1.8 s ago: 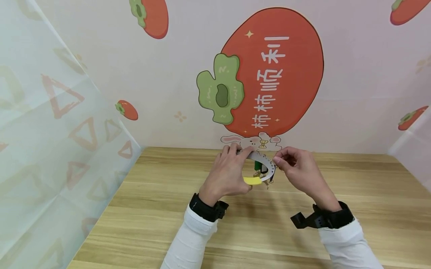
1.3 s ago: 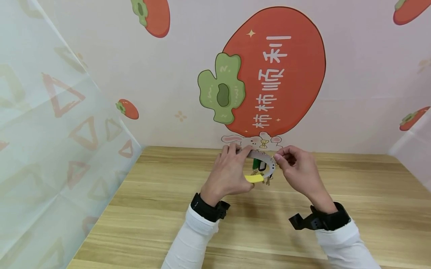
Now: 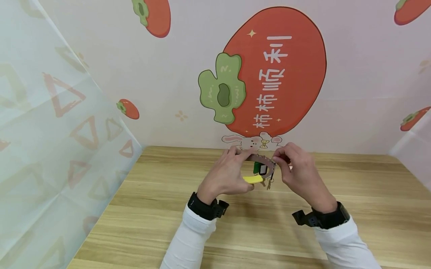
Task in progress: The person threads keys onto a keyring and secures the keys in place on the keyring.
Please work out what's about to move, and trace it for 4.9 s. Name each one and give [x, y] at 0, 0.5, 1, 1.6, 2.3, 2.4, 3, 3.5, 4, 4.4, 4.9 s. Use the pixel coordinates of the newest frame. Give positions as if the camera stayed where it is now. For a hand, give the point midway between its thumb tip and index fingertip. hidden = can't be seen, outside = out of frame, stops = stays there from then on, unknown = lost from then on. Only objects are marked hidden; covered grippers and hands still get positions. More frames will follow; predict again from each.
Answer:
metal keyring with yellow grip and tagged keys: [257, 168] [254, 166] [251, 163] stops
left hand: [252, 169] [247, 167] [244, 164] stops
right hand: [273, 159] [272, 160] [285, 155] [292, 168] [283, 172] [283, 172] [286, 165] [293, 155] [293, 152] stops

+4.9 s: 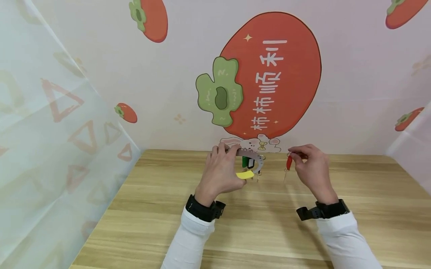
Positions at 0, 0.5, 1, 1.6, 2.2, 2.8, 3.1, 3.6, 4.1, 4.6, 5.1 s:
key with red tag: [288, 166] [285, 168] [283, 168] [280, 171] [277, 172] [269, 175] [268, 174] [268, 173] [267, 174] [268, 178] [266, 179]
right hand: [289, 153] [285, 155] [283, 154] [277, 158] [275, 158] [270, 162] [269, 163] [269, 163] [269, 164] [268, 165] [266, 167]

